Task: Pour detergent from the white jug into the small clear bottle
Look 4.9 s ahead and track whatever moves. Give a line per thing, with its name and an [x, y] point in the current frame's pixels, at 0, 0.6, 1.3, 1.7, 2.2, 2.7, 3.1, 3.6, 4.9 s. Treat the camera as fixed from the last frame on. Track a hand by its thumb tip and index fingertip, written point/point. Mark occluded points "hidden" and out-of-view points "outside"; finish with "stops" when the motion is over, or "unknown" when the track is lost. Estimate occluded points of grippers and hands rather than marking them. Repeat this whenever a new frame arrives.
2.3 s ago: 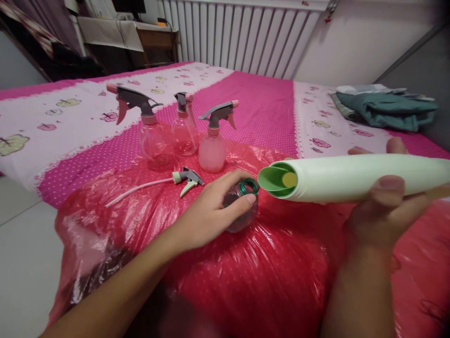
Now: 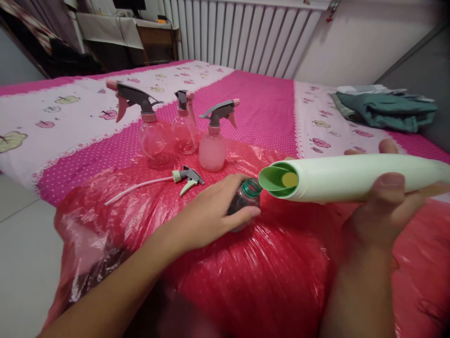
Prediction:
left hand: [261, 209]/[252, 195] [260, 207]/[251, 197] [261, 207]/[251, 198] [260, 207]/[251, 197] [259, 208]/[257, 179] [259, 207]/[252, 194] stops
right hand: [392, 177]/[389, 149] [391, 178]/[397, 149] [365, 181]/[362, 153] [366, 181]/[366, 151] [426, 177]/[355, 156] outside/[358, 154] outside/[356, 155] outside/[356, 154] outside/[356, 155]

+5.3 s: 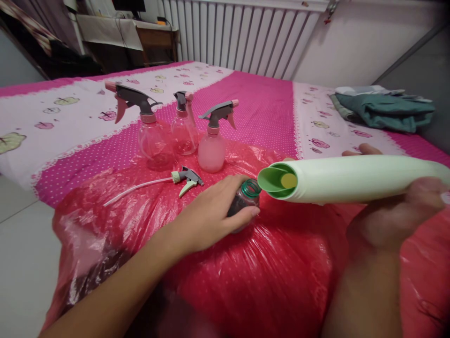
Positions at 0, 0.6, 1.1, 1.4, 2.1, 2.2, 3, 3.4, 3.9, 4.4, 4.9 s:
left hand: [259, 208]/[250, 198] [258, 208]/[250, 198] [259, 208]/[250, 198] [259, 209]/[250, 198] [259, 208]/[250, 198] [260, 208]/[251, 198] [260, 208]/[251, 197] [260, 208]/[251, 197] [258, 205]/[247, 176] [259, 205]/[242, 177] [255, 208]/[242, 177]
right hand: outside/[353, 157] outside/[350, 161] outside/[350, 163] [449, 179]/[349, 163] [407, 180]/[351, 164] [390, 181]/[354, 162] [382, 178]/[365, 157] [379, 177]/[361, 157] [384, 178]/[367, 156] [382, 177]/[380, 149] [388, 172]/[368, 150]

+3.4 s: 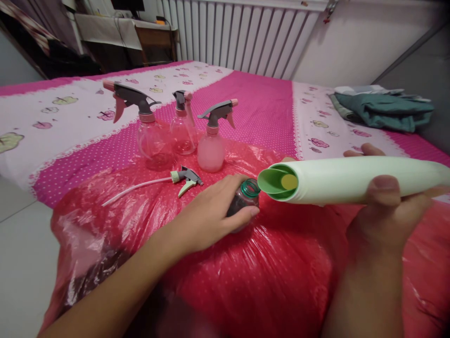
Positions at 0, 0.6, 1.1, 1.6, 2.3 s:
left hand: [259, 208]/[251, 197] [258, 205]/[246, 176] [258, 205]/[241, 177] [255, 208]/[241, 176] [253, 210]/[243, 169]
right hand: [378, 176]/[360, 156] [383, 178]/[366, 156] [381, 177]/[379, 149] [387, 172]/[367, 150] [414, 169]/[395, 143]

